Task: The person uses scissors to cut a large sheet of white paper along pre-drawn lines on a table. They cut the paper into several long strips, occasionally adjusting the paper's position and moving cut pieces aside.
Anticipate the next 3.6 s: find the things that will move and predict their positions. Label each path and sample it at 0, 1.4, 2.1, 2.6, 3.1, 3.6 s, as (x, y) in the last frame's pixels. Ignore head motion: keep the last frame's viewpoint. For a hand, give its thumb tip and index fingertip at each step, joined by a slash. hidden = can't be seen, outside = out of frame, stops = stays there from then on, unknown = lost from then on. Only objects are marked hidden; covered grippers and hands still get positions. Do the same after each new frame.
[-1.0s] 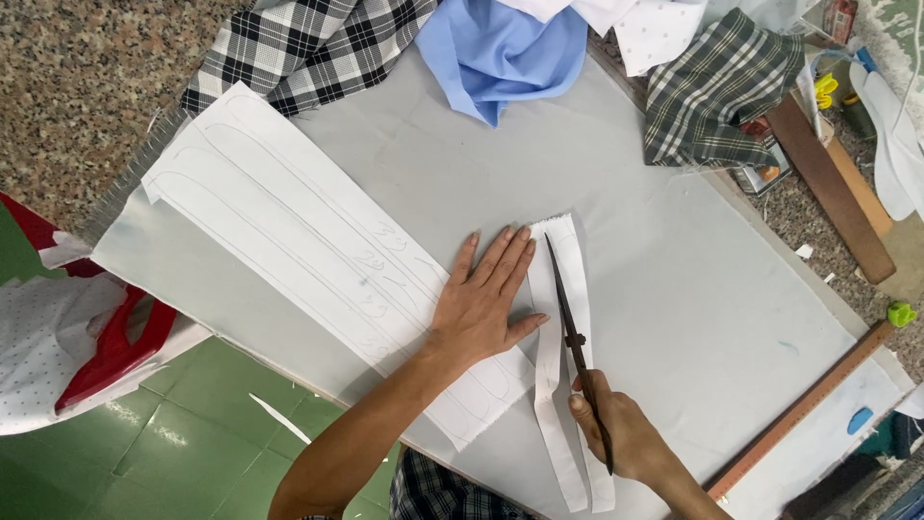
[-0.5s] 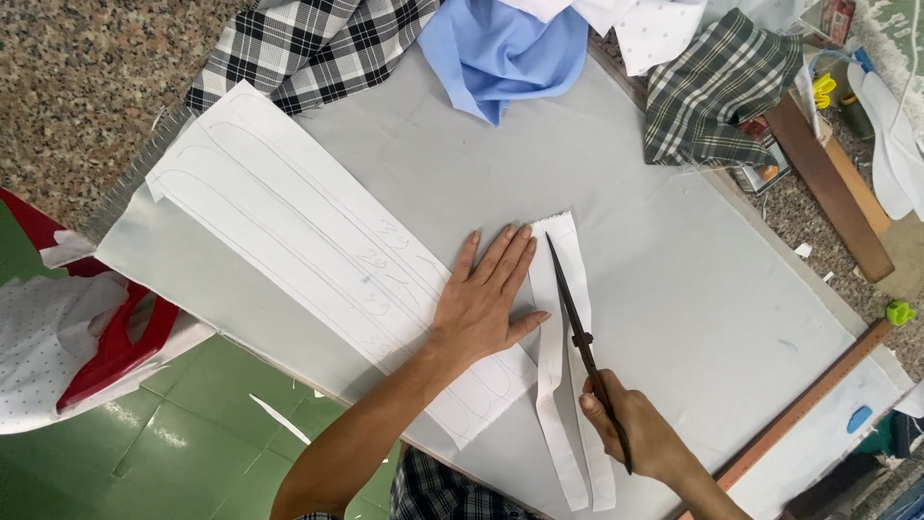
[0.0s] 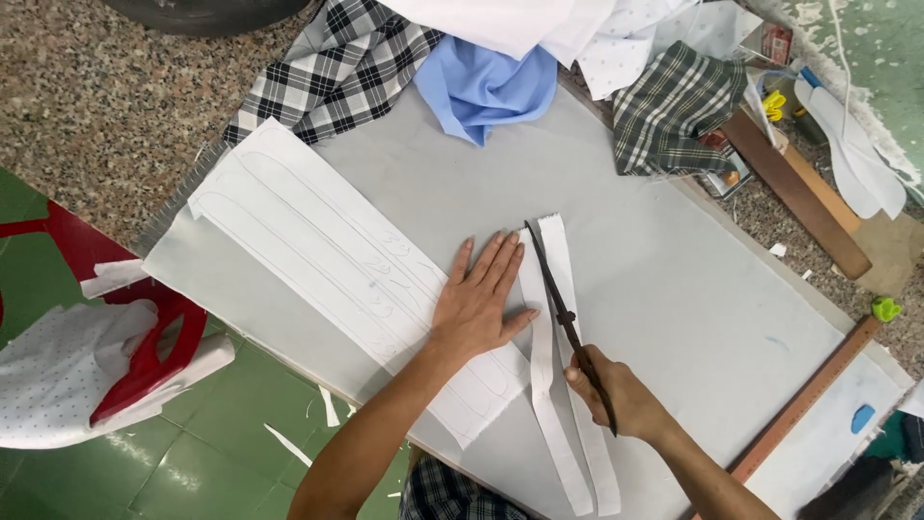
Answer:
large dark scissors: (567, 321) (740, 419) (774, 485) (774, 485) (774, 485) (755, 451)
white paper strip with square ends: (573, 368) (606, 407) (642, 377) (600, 331) stops
left hand: (539, 311)/(521, 245) (680, 477)/(667, 459) (645, 234)/(639, 227) (559, 341)/(571, 306) (544, 375)/(563, 353) (614, 506)/(625, 468)
right hand: (568, 368)/(579, 382) (702, 462)/(739, 450) outside/(614, 515) outside outside (709, 485)/(741, 461)

